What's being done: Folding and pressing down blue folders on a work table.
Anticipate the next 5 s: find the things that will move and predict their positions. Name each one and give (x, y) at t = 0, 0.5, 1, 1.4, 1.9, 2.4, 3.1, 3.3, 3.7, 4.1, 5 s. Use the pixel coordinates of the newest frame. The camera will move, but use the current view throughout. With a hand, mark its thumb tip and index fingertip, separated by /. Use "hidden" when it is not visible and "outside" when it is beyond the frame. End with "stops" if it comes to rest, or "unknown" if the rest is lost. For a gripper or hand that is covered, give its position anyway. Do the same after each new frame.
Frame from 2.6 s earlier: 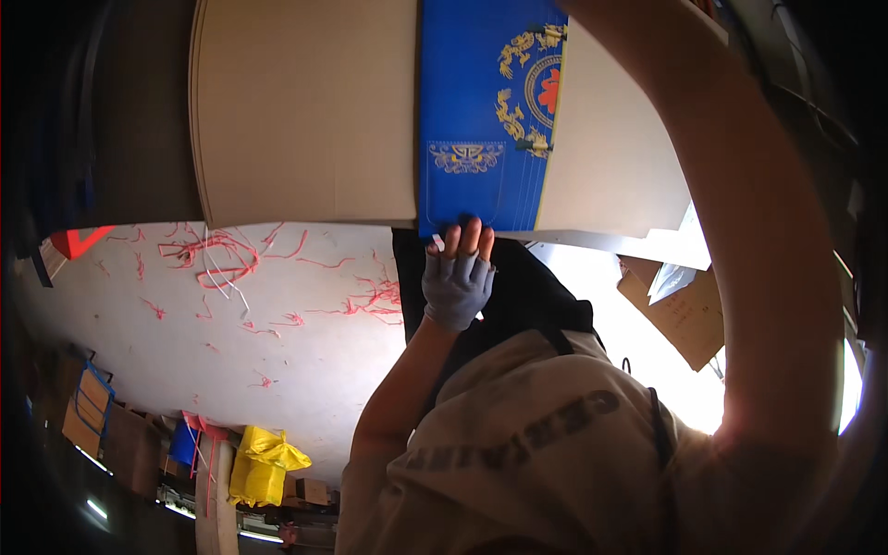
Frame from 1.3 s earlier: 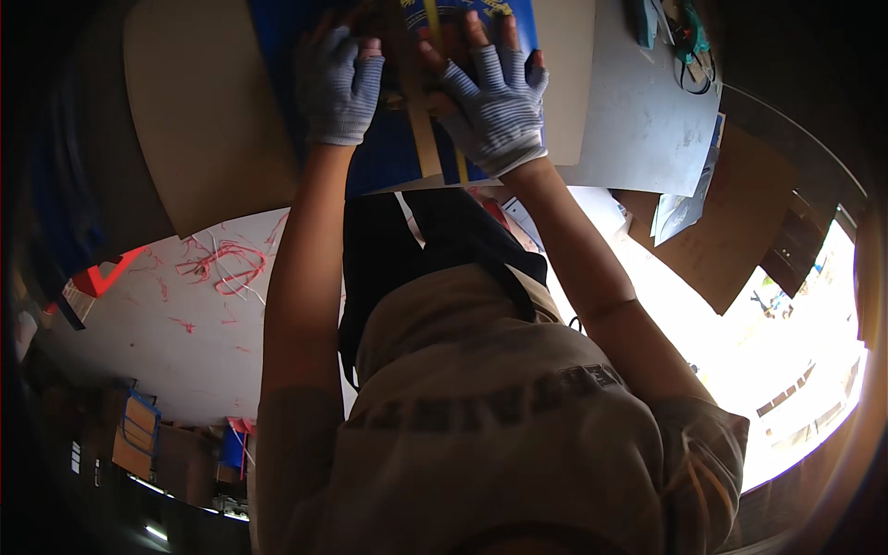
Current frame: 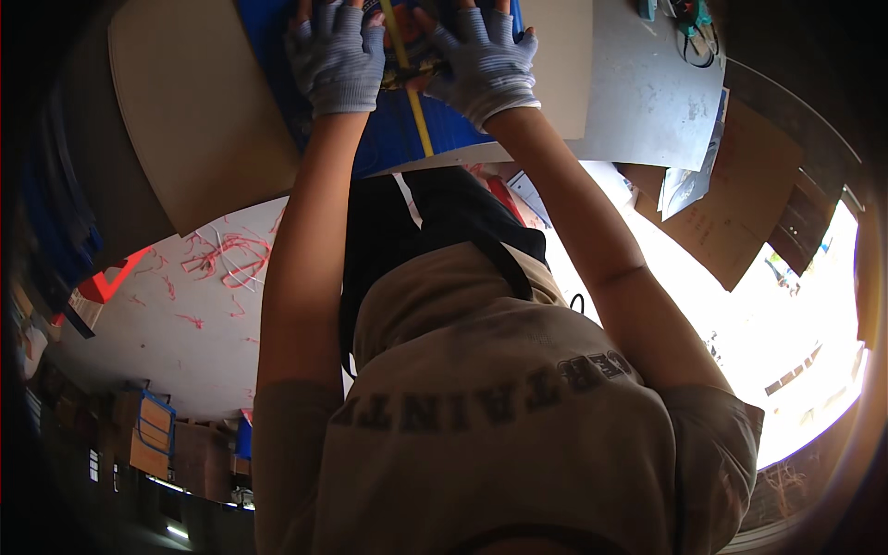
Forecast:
blue folder with gold emblem: (400, 49) (408, 37) (407, 40) (403, 38) (393, 8) (400, 26) (404, 16) (387, 19) (414, 33) (396, 19) (384, 16)
light blue stapler: (648, 8) (648, 8) (648, 8) (648, 8) (648, 8) (648, 8) (648, 8) (648, 8) (648, 8) (648, 8) outside
left hand: (388, 15)/outside (391, 18)/outside (388, 18)/outside (381, 15)/outside (417, 64)/(388, 26) (426, 74)/(395, 31) (411, 62)/(388, 23) (407, 66)/(379, 28) (433, 68)/(402, 30) (422, 59)/(395, 19) (409, 79)/(389, 39)

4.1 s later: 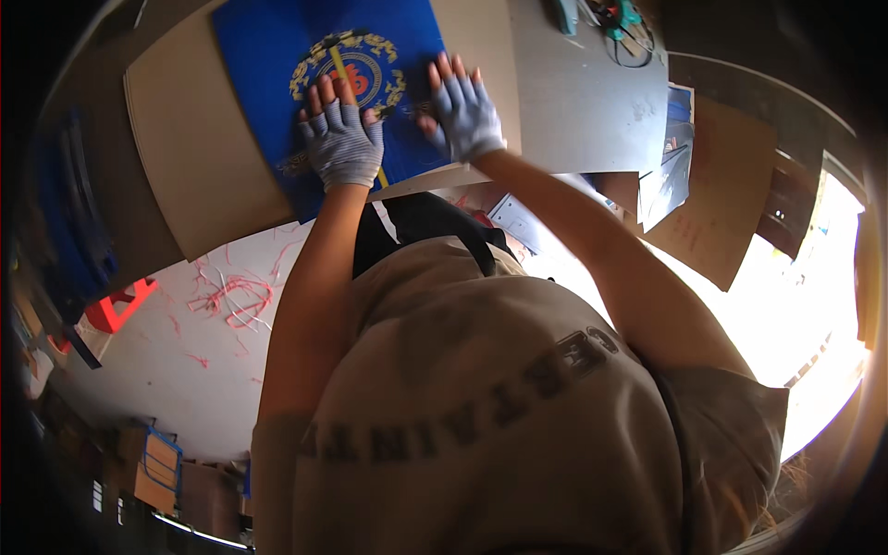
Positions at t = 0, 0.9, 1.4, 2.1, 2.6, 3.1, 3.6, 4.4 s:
blue folder with gold emblem: (341, 78) (326, 74) (330, 80) (339, 77) (352, 71) (418, 59) (590, 36) (589, 31)
blue folder with gold emblem: (205, 139) (205, 139) (205, 139) (205, 139) (205, 139) (205, 139) (205, 139) (308, 72)
light blue stapler: (565, 15) outside hidden hidden hidden outside stops
left hand: (370, 107)/(344, 76) (364, 126)/(342, 94) (356, 136)/(354, 114) (356, 125)/(345, 88) (348, 119)/(337, 83) (368, 143)/(366, 105) (365, 143)/(360, 109) (163, 171)/(141, 192)
right hand: (418, 119)/(433, 67) outside outside (399, 149)/(393, 111) (430, 184)/(427, 150) (518, 127)/(525, 116) (498, 110)/(515, 75) (446, 69)/(477, 61)

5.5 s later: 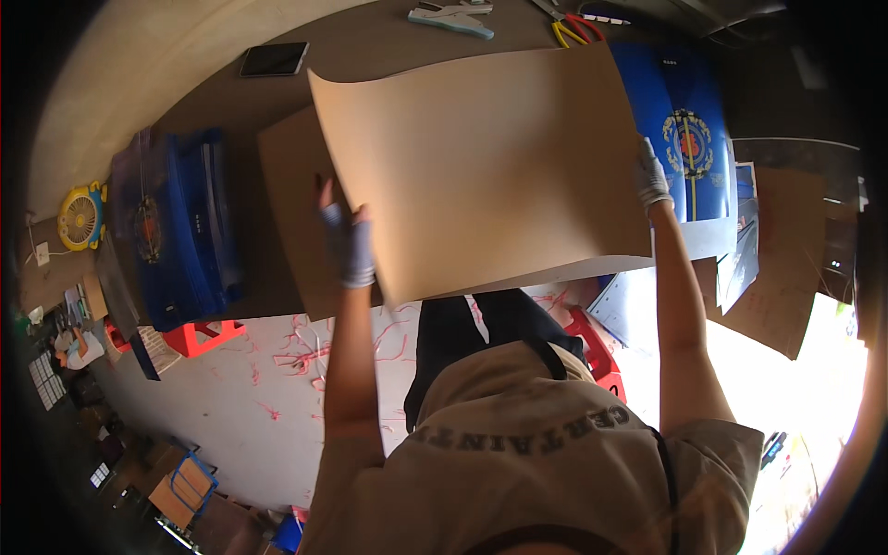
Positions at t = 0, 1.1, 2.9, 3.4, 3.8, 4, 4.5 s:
blue folder with gold emblem: (488, 169) (459, 165) (457, 160) (464, 189) (475, 170) (492, 165) (495, 190)
left hand: (360, 202)/(329, 177) (463, 149)/(433, 122) (513, 206)/(486, 176) (539, 258)/(517, 225) (530, 252)/(514, 219) (471, 223)/(468, 208) (460, 181)/(450, 156)
right hand: (635, 153)/(636, 138) (428, 92)/(429, 69) (345, 203)/(328, 185) (340, 187)/(322, 158) (415, 343)/(390, 331) (600, 152)/(614, 129) (554, 200)/(546, 145)

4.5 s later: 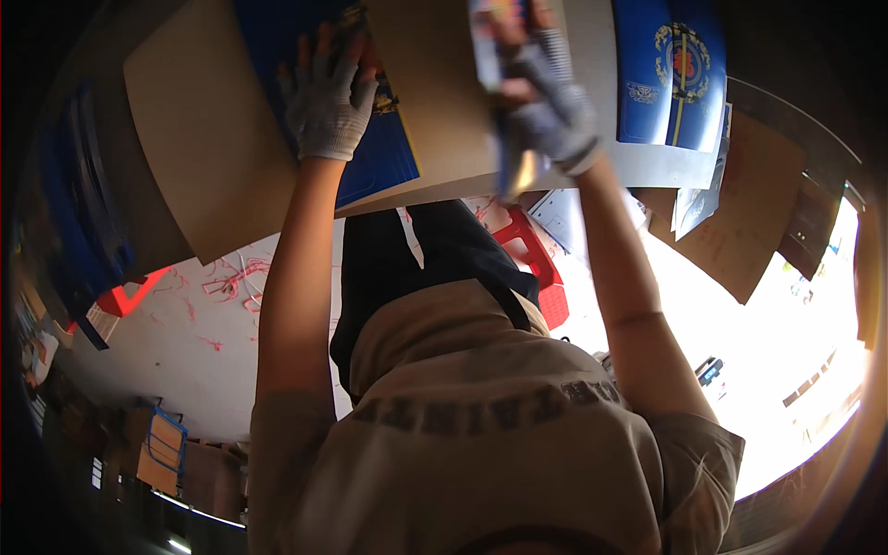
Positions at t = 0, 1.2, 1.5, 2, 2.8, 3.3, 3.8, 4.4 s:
blue folder with gold emblem: (395, 76) (390, 70) (387, 58) (378, 59) (375, 59) (372, 50) (378, 38) (371, 57)
left hand: (363, 69)/(350, 39) (386, 56)/(364, 48) (381, 87)/(369, 50) (384, 152)/(376, 118) (394, 154)/(378, 122) (382, 150)/(368, 118) (419, 138)/(399, 98) (377, 51)/(356, 16)
right hand: (493, 92)/(486, 18) (403, 111)/(393, 60) (390, 114)/(385, 63) (384, 114)/(378, 63) unknown

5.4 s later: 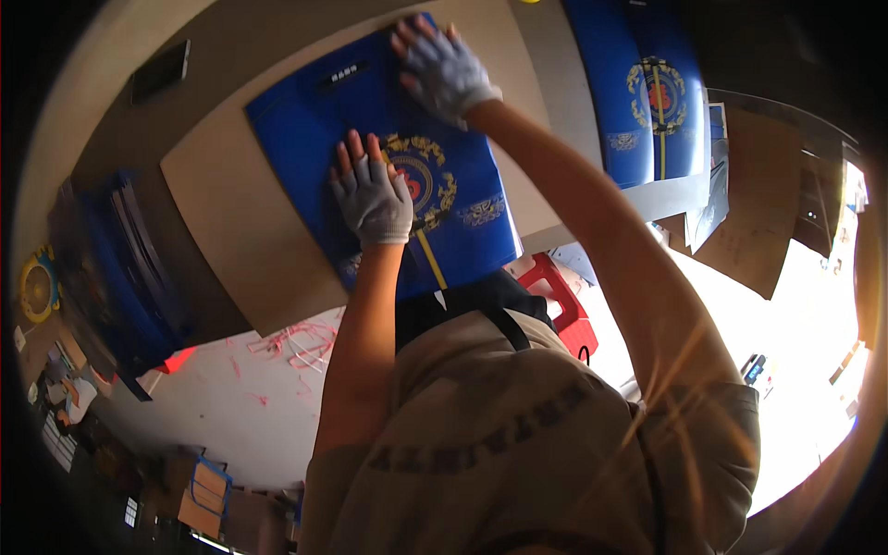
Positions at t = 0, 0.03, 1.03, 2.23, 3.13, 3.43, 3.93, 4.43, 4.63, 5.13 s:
left hand: (393, 170)/(373, 134) (394, 169)/(374, 133) (395, 154)/(372, 127) (410, 167)/(386, 140) (415, 215)/(409, 184) (411, 214)/(406, 185) (403, 216)/(400, 187) (401, 211)/(399, 182) (403, 215)/(399, 184) (411, 219)/(408, 188)
right hand: (400, 80)/(395, 38) (395, 65)/(391, 22) (464, 175)/(456, 128) (503, 262)/(500, 227) (515, 260)/(510, 228) (523, 230)/(520, 212) (511, 231)/(504, 214) (507, 227)/(505, 222) (504, 222)/(507, 228) (442, 37)/(428, 48)

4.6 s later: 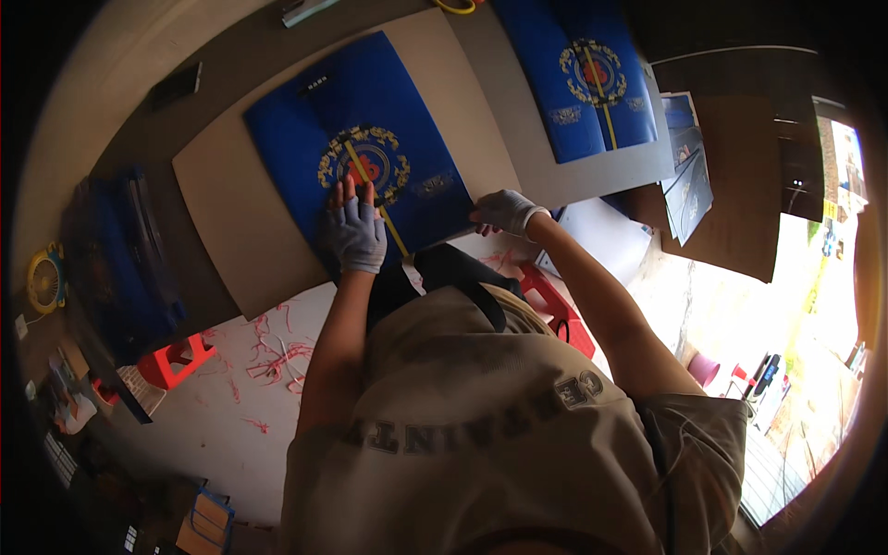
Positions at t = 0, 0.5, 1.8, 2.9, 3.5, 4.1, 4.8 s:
blue folder with gold emblem: (361, 160) (364, 156) (355, 161) (372, 156) (393, 128) (446, 109) (564, 73)
left hand: (375, 206)/(369, 176) (382, 209)/(377, 179) (375, 215)/(363, 187) (396, 205)/(382, 181) (346, 150)/(325, 111) (392, 105)/(380, 91) (505, 56)/(474, 38)
right hand: (469, 207)/(474, 215) (397, 50)/(390, 62) (419, 148)/(420, 98) (433, 176)/(416, 139) (436, 129)/(452, 112) (516, 95)/(519, 88) (568, 76)/(591, 61)

